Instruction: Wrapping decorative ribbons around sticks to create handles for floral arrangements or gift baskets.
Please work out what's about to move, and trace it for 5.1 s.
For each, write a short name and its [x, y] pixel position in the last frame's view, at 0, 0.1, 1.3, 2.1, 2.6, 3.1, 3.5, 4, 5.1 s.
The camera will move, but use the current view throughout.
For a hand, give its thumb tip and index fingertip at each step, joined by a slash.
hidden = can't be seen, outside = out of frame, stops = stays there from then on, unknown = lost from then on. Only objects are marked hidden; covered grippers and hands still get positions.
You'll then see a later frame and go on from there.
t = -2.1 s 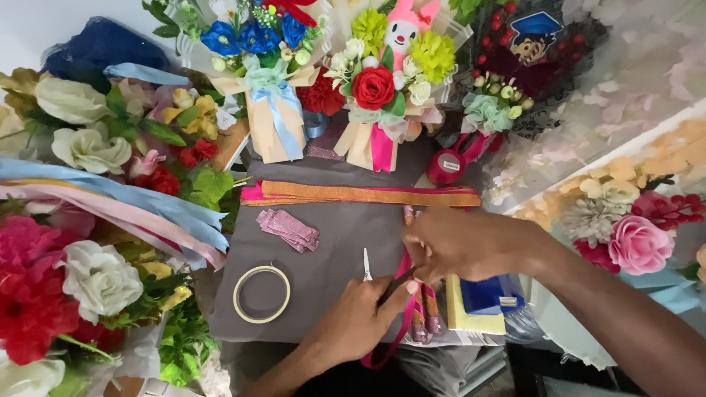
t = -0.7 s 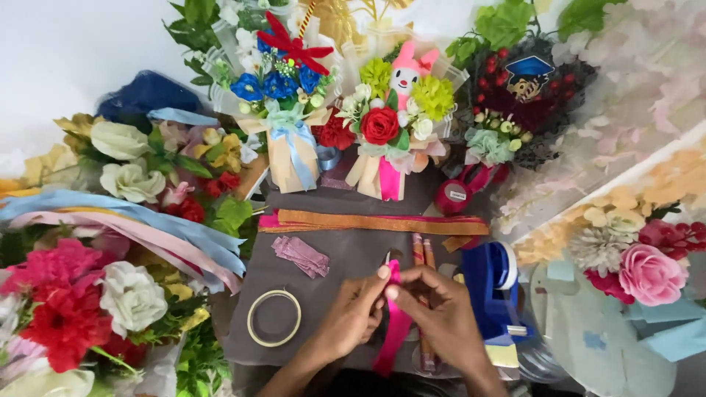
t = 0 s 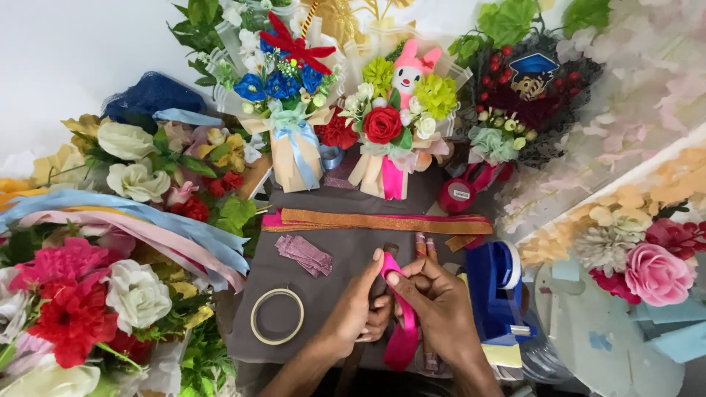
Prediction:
dark brown stick: [370, 313] [370, 313] [373, 309] [383, 309] [376, 296] [379, 301] [386, 302] [380, 293] [382, 294]
bright pink satin ribbon: [406, 312] [406, 311] [410, 307] [416, 304] [407, 299] [409, 303] [414, 303] [409, 299] [405, 292]
left hand: [377, 250]/[374, 304] [377, 250]/[374, 303] [380, 257]/[377, 311] [379, 261]/[402, 310] [374, 249]/[377, 304] [379, 256]/[380, 316] [387, 262]/[399, 317] [375, 253]/[373, 307] [379, 256]/[385, 308]

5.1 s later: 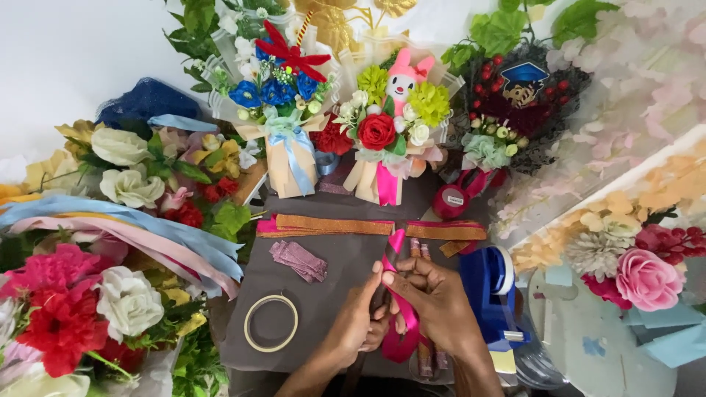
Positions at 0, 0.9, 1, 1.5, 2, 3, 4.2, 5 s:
dark brown stick: [377, 300] [379, 300] [379, 299] [373, 291] [377, 293] [371, 287] stops
bright pink satin ribbon: [400, 298] [402, 292] [400, 293] [393, 286] [395, 287] [387, 274] stops
right hand: [387, 280]/[383, 283] [391, 278]/[391, 288] [390, 277]/[388, 287] [386, 280]/[390, 297] [390, 282]/[383, 272] [386, 274]/[388, 289] [387, 274]/[385, 282] [383, 279]/[378, 283]

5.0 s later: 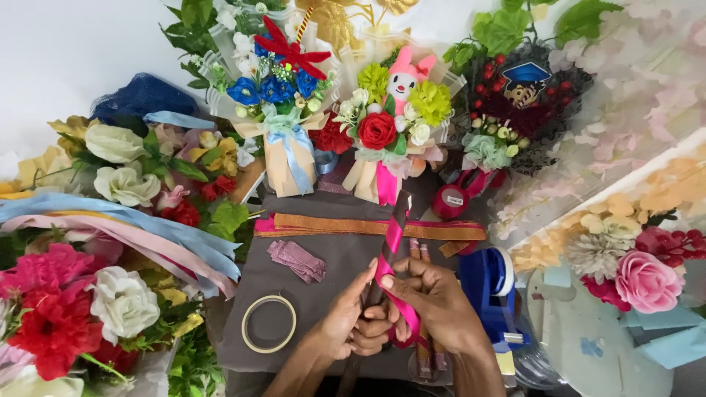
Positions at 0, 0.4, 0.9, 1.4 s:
left hand: [372, 263]/[378, 318] [377, 260]/[387, 312] [366, 252]/[366, 305] [376, 259]/[377, 314]

